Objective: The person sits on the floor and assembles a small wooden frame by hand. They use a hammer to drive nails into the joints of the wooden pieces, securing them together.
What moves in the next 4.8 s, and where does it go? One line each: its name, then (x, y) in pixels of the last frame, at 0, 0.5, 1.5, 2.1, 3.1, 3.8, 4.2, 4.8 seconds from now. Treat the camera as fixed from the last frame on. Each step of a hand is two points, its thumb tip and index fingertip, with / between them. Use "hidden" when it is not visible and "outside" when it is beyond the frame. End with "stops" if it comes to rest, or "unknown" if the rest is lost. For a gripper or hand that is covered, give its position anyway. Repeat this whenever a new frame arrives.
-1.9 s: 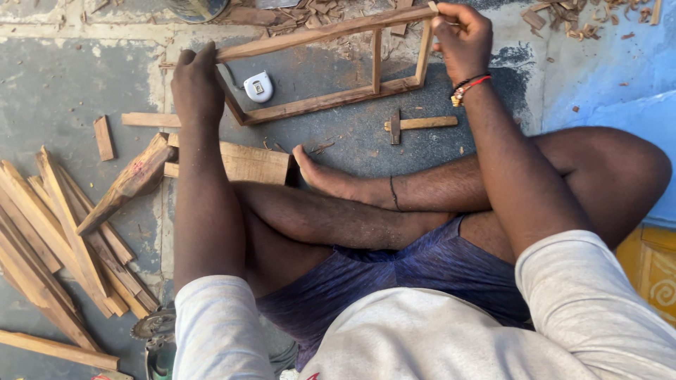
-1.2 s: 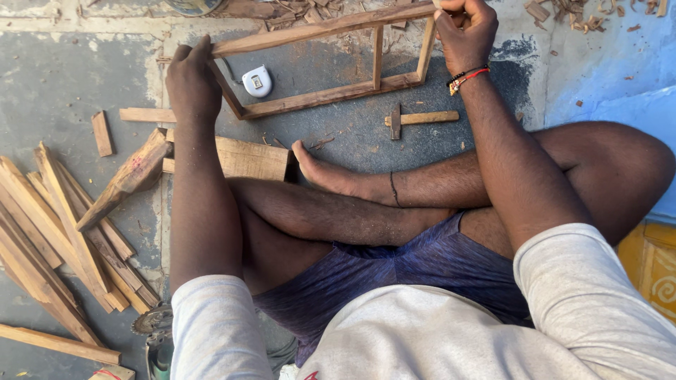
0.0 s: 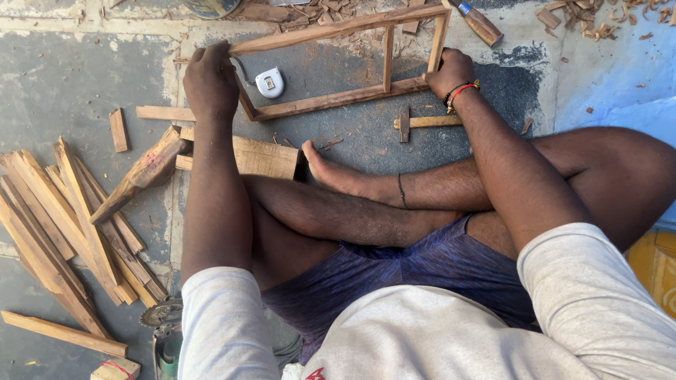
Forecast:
wooden frame: (338, 61) (339, 65) (342, 62) outside (429, 88) (434, 82) (425, 86) (423, 102)
left hand: (224, 62)/(227, 44) (229, 62)/(232, 46) (272, 59)/(274, 41) (358, 63)/(363, 55) (353, 98)/(348, 71) (353, 94)/(349, 68) (350, 94)/(351, 61) (377, 159)/(385, 160)
right hand: (424, 78)/(432, 71) (407, 41)/(437, 12) (414, 35)/outside outside (380, 92)/(377, 64) (380, 89)/(381, 65) (405, 115)/(413, 107) (436, 128)/(432, 119)

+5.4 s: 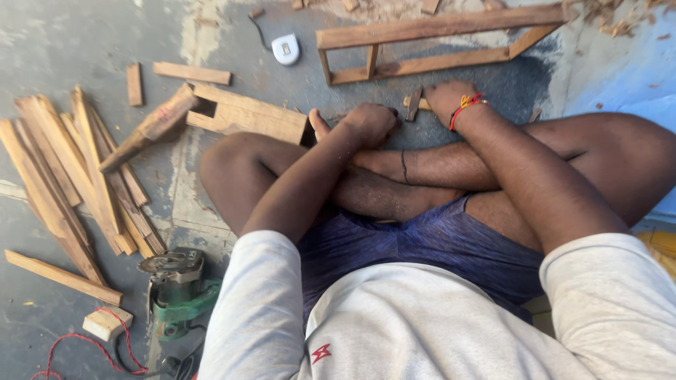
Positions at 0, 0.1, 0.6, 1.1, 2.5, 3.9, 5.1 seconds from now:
wooden frame: (435, 44) (435, 44) (435, 44) (433, 42) outside (429, 2) (447, 5)
small hammer with wooden handle: (424, 103) (425, 99) (423, 115) (422, 255) (403, 60) (405, 56) (411, 46)
left hand: (387, 133)/(389, 130) (388, 122)/(397, 116) (294, 9)/outside (335, 28)/(335, 15) (344, 9)/outside (349, 13)/outside (366, 9)/(366, 3)
right hand: (436, 101)/(435, 96) (444, 104)/(438, 98) (446, 129)/(444, 111) (448, 270)/(425, 237) (403, 64)/(396, 61) (404, 61)/(399, 62) (412, 50)/(403, 48)

